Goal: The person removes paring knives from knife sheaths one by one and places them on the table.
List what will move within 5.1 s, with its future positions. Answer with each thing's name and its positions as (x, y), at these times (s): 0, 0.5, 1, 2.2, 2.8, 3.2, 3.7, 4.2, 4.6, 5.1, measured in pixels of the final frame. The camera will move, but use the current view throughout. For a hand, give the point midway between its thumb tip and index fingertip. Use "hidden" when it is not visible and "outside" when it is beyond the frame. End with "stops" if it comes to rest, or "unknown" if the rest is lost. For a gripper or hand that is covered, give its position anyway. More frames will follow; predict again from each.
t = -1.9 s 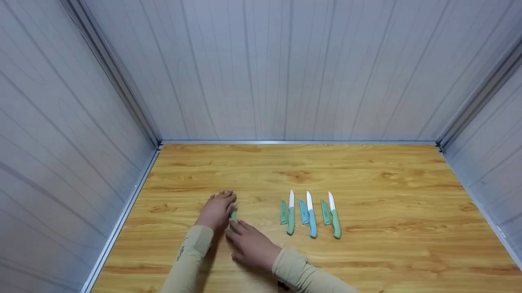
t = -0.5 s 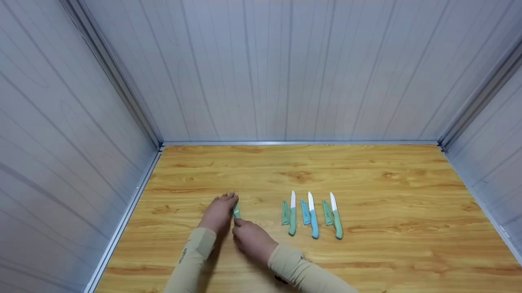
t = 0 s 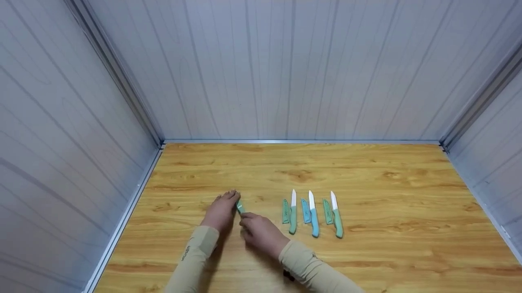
green-handled paring knife: (242, 212) (245, 211) (247, 214) (265, 226) (277, 226) (282, 226) (290, 230) (295, 231) (299, 233) (302, 232)
green knife sheath: (239, 204) (240, 200) (244, 209) (257, 219) (265, 220) (268, 223) (277, 229) (284, 232) (290, 234) (295, 234)
left hand: (234, 198) (239, 199) (239, 202) (254, 215) (265, 219) (269, 222) (280, 228) (286, 229) (291, 230) (296, 230)
right hand: (239, 226) (244, 224) (246, 225) (269, 240) (283, 240) (289, 240) (296, 240) (299, 236) (301, 236) (304, 232)

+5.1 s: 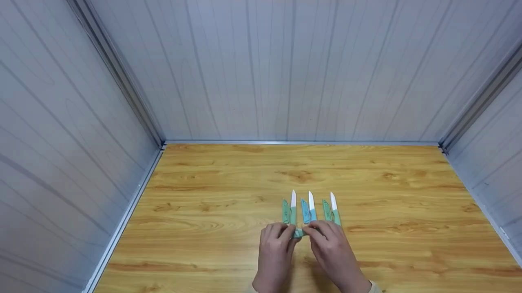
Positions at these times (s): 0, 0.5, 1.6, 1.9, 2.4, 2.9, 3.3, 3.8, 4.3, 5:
green-handled paring knife: (302, 232) (304, 232) (307, 233) (308, 233) (309, 234) (310, 233) (311, 233) (313, 232) (315, 231) (317, 231)
right hand: (304, 232) (306, 230) (307, 230) (308, 230) (309, 230) (310, 229) (312, 228) (314, 228) (317, 227) (320, 227)

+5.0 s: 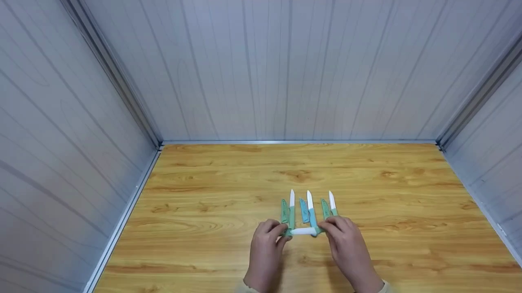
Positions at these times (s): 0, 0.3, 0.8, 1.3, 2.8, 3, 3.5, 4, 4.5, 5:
green-handled paring knife: (316, 230) (323, 228) (323, 232) (322, 232) (331, 238) (331, 238) (335, 247) (347, 242) (358, 232) (360, 223)
green knife sheath: (287, 233) (283, 232) (284, 236) (289, 242) (306, 235) (308, 233) (310, 233) (322, 233) (337, 223) (345, 214)
left hand: (288, 230) (284, 230) (287, 233) (291, 239) (303, 231) (305, 231) (307, 229) (318, 232) (332, 223) (340, 212)
right hand: (319, 226) (326, 226) (322, 233) (318, 232) (325, 233) (327, 233) (331, 241) (344, 238) (357, 229) (358, 219)

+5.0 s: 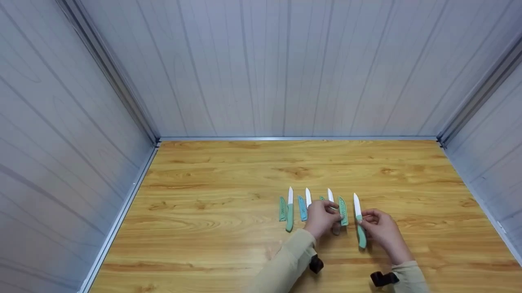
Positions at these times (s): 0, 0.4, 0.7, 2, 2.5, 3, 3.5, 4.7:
right hand: (356, 217) (355, 212) stops

